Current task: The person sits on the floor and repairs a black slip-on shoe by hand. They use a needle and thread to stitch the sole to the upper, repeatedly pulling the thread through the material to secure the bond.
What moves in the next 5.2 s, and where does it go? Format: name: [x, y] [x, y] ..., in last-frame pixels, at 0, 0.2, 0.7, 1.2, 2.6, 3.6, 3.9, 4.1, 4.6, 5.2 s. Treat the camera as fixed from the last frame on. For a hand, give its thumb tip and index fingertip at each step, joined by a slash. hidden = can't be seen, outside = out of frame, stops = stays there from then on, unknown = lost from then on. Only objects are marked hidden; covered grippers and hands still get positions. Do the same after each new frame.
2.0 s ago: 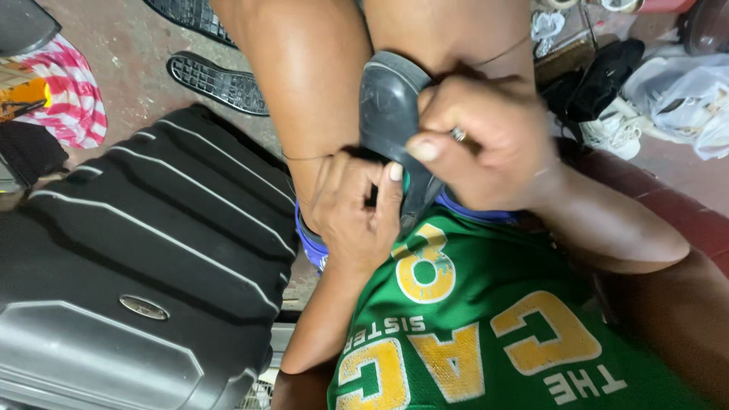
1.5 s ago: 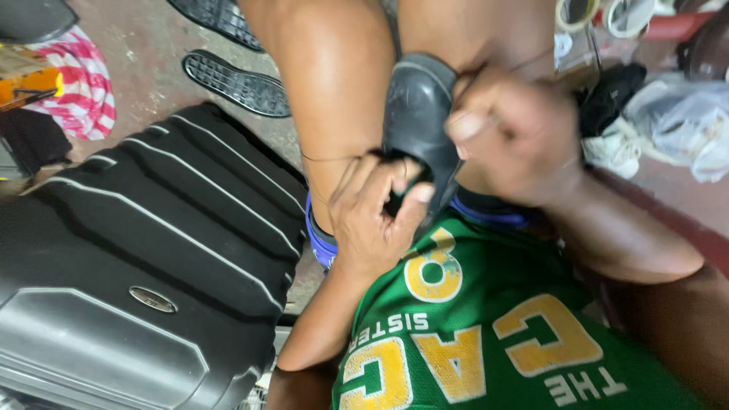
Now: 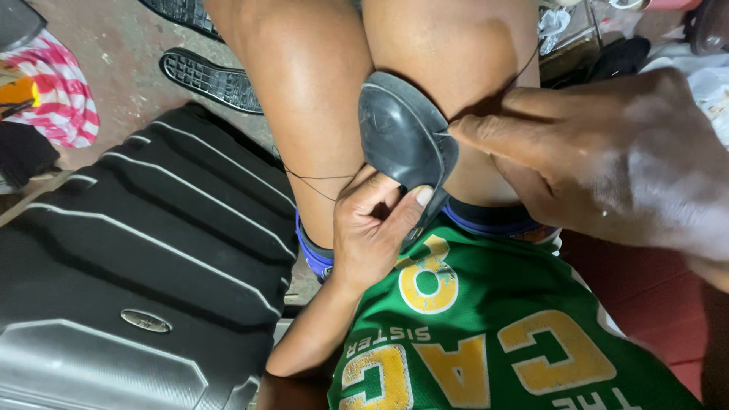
black shoe with teal insole: [408, 146] [403, 144] [395, 147] [439, 153] [429, 135] [437, 135] [429, 130] [433, 126] [418, 131] [418, 129]
stitching awl with brass-colored handle: [456, 132] [445, 132] [506, 139] [568, 146] [511, 135] [504, 133] [481, 139] [486, 136] [546, 106] [599, 140]
black thread: [319, 179] [314, 179] [311, 181] [312, 214] hidden hidden hidden hidden [503, 112] [506, 114]
left hand: [427, 193]/[419, 154] [425, 191]/[418, 156] [417, 184]/[413, 159] [255, 194]/[247, 185] [416, 163]/[430, 160] [436, 163]/[447, 155] [432, 158]/[443, 159] [431, 161]/[439, 159] [416, 159]/[423, 156] [498, 173]/[490, 165]
right hand: [503, 149]/[471, 119] [489, 139]/[458, 121] [428, 133]/[451, 118] [523, 138]/[529, 129] [502, 146]/[495, 131] [512, 147]/[513, 121] [491, 151]/[504, 135] [519, 158]/[510, 140] [492, 138]/[539, 107] [542, 157]/[603, 129]

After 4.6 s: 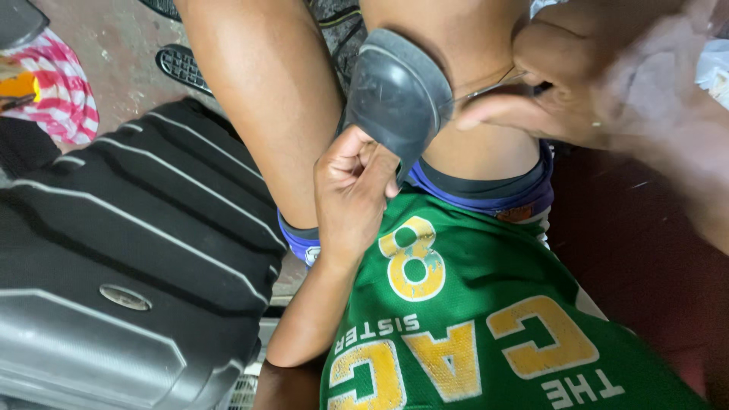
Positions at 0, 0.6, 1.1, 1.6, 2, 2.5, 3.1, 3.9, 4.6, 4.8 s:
black shoe with teal insole: [396, 105] [396, 102] [396, 102] [396, 102] [396, 102] [396, 102] [397, 114] [399, 121] [411, 117] [401, 120]
stitching awl with brass-colored handle: [526, 80] [582, 115] [525, 133] [469, 151] [477, 151] [487, 152] [495, 100] [500, 103] [557, 123] hidden
black thread: [484, 87] [485, 90] [398, 155] [431, 152] [478, 114] [458, 112] [474, 79] [312, 159] [497, 96] [330, 96]
left hand: [398, 138]/[406, 135] [474, 145]/[463, 133] [414, 146]/[411, 133] [471, 174]/[473, 80] [479, 180]/[445, 92] [466, 176]/[440, 97] [381, 134]/[352, 124] [239, 176]/[232, 216] [370, 139]/[333, 180] [343, 134]/[328, 180]
right hand: [473, 114]/[520, 81] [525, 133]/[585, 104] [480, 125]/[497, 112] [473, 167]/[483, 150] outside [519, 132]/[508, 100] [416, 135]/[456, 45] [420, 126]/[453, 49] [497, 164]/[513, 35] [442, 160]/[470, 49]

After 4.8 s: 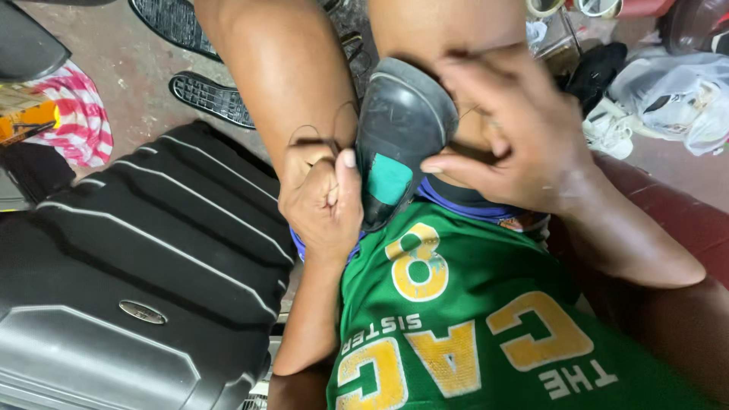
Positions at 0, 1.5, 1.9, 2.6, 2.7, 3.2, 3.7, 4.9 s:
black shoe with teal insole: [401, 137] [414, 118] [416, 157] [400, 152] [398, 151] [392, 147] [388, 145] [440, 144]
stitching awl with brass-colored handle: hidden [580, 71] [535, 159] [479, 134] [475, 131] [402, 109] hidden [551, 110]
black thread: [336, 117] [495, 84] [491, 79] [491, 79] [491, 79] [491, 79] hidden hidden
left hand: [348, 150]/[334, 192] [437, 155]/[429, 160] [414, 158]/[403, 175] [399, 150]/[403, 151] [400, 148]/[398, 156] [397, 177]/[400, 151] [395, 175]/[397, 149] [401, 174]/[385, 101]
right hand: [439, 173]/[462, 73] [584, 72]/[562, 67] [517, 158]/[500, 139] [466, 126]/[433, 112] [463, 127]/[427, 108] [446, 123]/[416, 105] [436, 112]/[437, 111] [522, 107]/[517, 97]

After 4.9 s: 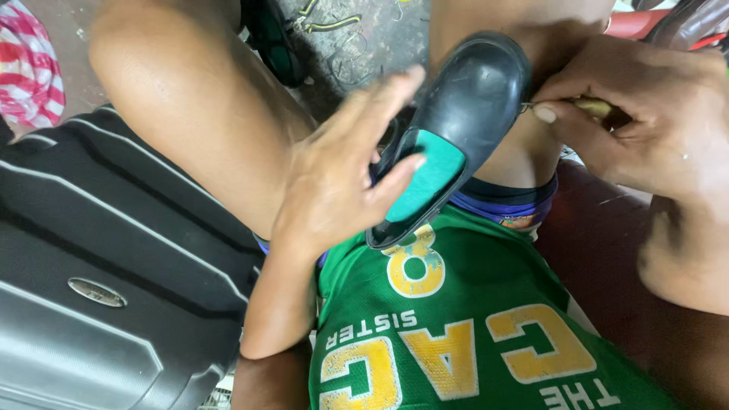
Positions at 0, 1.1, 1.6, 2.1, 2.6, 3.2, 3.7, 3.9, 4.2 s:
black shoe with teal insole: [453, 137] [439, 133] [435, 137] [428, 123] [426, 121] [431, 124] [426, 119] [428, 122] [447, 99]
stitching awl with brass-colored handle: [581, 108] [556, 140] [503, 144] [487, 131] [510, 121] [513, 126] [535, 94] [554, 106] [593, 132]
black thread: hidden hidden [541, 52] [532, 54] [513, 73] [505, 87] [499, 97] [497, 106] [492, 123]
left hand: [413, 168]/[403, 85] [435, 164]/[440, 174] [433, 168]/[439, 176] [428, 156]/[436, 158] [425, 159]/[433, 160] [428, 160]/[433, 164] [422, 157]/[429, 155] [402, 184]/[415, 158] [416, 170]/[388, 135]
right hand: [548, 102]/[547, 91] [535, 144]/[523, 129] [528, 151]/[518, 140] [530, 137]/[543, 139] [495, 140]/[559, 117] [489, 135]/[553, 116] [505, 133]/[571, 109] [529, 128]/[583, 113] [549, 134]/[601, 125]

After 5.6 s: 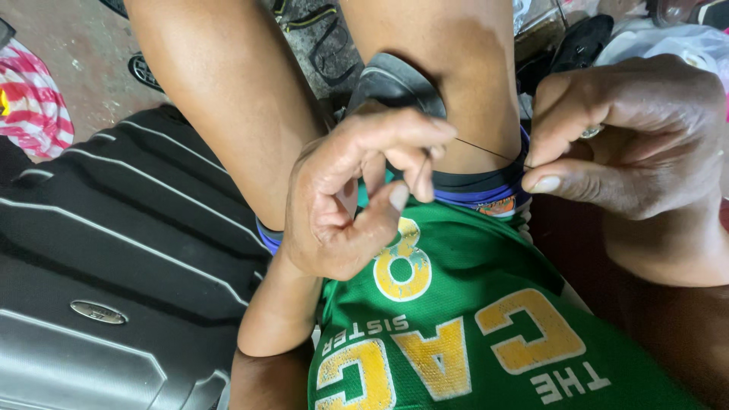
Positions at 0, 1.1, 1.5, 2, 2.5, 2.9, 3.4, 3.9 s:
black shoe with teal insole: [393, 102] [393, 102] [393, 102] [371, 138] [370, 141] [399, 134] [381, 129] [375, 121]
stitching awl with brass-colored handle: [588, 132] [505, 145] [481, 149] [483, 113] [469, 116] [514, 135] [519, 122] [528, 102]
black thread: [484, 149] [446, 173] [447, 168] [445, 129] [294, 196] [476, 109] [447, 110] [264, 164]
left hand: [397, 181]/[434, 124] [463, 176]/[443, 81] [459, 171]/[429, 69] [311, 172]/[299, 157] [183, 190]/[178, 216] [379, 154]/[344, 129] [343, 159]/[329, 200] [366, 156]/[353, 171]
right hand: [531, 178]/[544, 157] [486, 126]/[486, 97] [495, 132]/[489, 91] [414, 160]/[449, 64] [402, 137]/[430, 56] [463, 182]/[482, 38] [410, 171]/[427, 55] [470, 122]/[482, 123]

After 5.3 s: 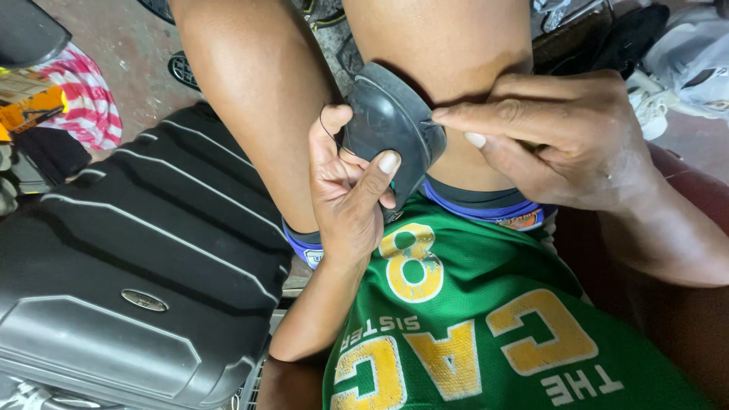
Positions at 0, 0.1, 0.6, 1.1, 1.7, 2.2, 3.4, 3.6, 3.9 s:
black shoe with teal insole: [393, 131] [392, 130] [386, 133] [364, 133] [361, 140] [363, 140] [433, 105] [431, 109] [428, 111]
stitching awl with brass-colored handle: [484, 131] [481, 131] [459, 129] [405, 111] [385, 108] hidden [593, 54] [593, 55] [585, 55]
black thread: [326, 120] [324, 121] [326, 146] [311, 145] [307, 156] [306, 146] hidden hidden hidden
left hand: [390, 160]/[347, 114] [391, 156]/[346, 107] [396, 176]/[340, 116] [381, 168]/[323, 109] [373, 163]/[311, 108] [369, 159]/[309, 107] [387, 104]/[365, 101] [360, 125]/[343, 126] [383, 113]/[361, 101]
right hand: [482, 125]/[449, 109] [482, 127]/[446, 111] [486, 126]/[456, 110] [428, 106]/[413, 94] [425, 74]/[414, 64] [412, 80]/[401, 71] [545, 60]/[549, 55] [539, 66]/[540, 60] [531, 68]/[537, 67]

